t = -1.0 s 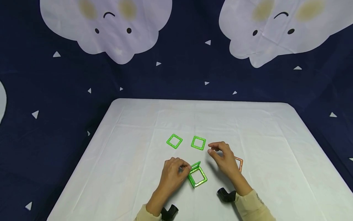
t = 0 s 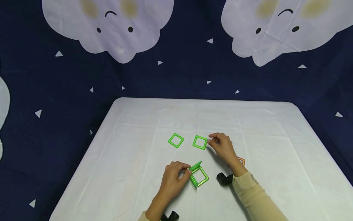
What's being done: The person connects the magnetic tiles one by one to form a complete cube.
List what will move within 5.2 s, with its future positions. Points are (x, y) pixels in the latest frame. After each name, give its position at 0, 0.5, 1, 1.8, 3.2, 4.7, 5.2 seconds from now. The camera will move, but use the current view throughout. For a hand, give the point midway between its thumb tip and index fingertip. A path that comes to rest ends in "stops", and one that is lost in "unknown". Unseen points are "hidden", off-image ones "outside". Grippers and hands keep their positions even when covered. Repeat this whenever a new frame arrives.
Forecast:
green square magnetic tile: (200, 142) (200, 142) (200, 143) (200, 142) (203, 142) (212, 148) (211, 155)
right hand: (209, 139) (207, 139) (205, 140) (206, 141) (208, 142) (219, 150) (218, 157)

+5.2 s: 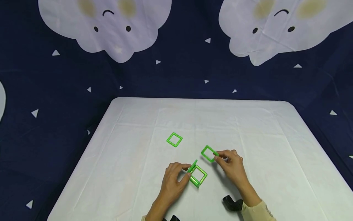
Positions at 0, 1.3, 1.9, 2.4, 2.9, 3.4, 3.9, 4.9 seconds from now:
green square magnetic tile: (209, 153) (205, 164) (203, 165) (202, 165) (201, 164) (200, 163) stops
right hand: (216, 156) (211, 166) (210, 166) (207, 167) (206, 168) (206, 167) (207, 165) (210, 164)

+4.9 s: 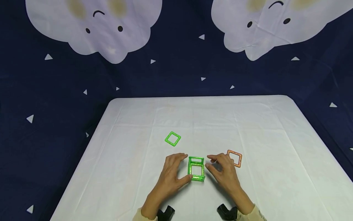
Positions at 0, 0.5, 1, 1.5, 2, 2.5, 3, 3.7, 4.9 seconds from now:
right hand: (208, 162) (209, 161) (210, 161) (209, 156) (205, 141) (195, 135) (184, 132) (177, 133) (176, 136)

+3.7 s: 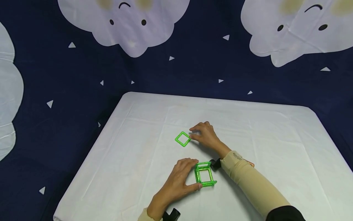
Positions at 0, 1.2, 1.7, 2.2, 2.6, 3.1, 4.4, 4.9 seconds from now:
green square magnetic tile: (183, 139) (183, 139) (186, 143) (188, 142) (189, 141) (190, 142) (202, 139) (208, 141)
right hand: (190, 134) (188, 136) (189, 137) (190, 137) (191, 136) (192, 135) (208, 136) (214, 139)

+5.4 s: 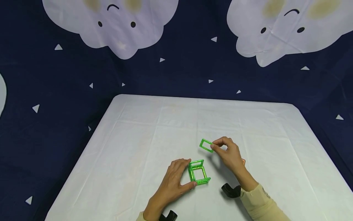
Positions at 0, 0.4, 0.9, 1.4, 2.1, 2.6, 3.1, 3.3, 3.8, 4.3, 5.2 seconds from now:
green square magnetic tile: (207, 145) (209, 153) (211, 161) (211, 165) (209, 168) (209, 169) (208, 170) (207, 170) stops
right hand: (212, 144) (216, 152) (217, 162) (217, 166) (214, 170) (213, 172) (212, 173) (211, 173) (209, 174) stops

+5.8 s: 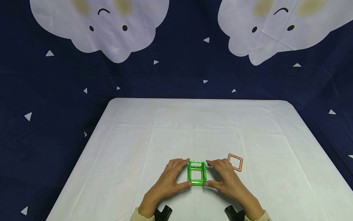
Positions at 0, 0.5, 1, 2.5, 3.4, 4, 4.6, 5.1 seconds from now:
orange square magnetic tile: (235, 162) (235, 162) (234, 162) (234, 162) (217, 160) (206, 163) (198, 167) (197, 169)
right hand: (207, 174) (222, 167) (236, 164) (239, 165) (223, 164) (211, 166) (204, 170) (202, 171)

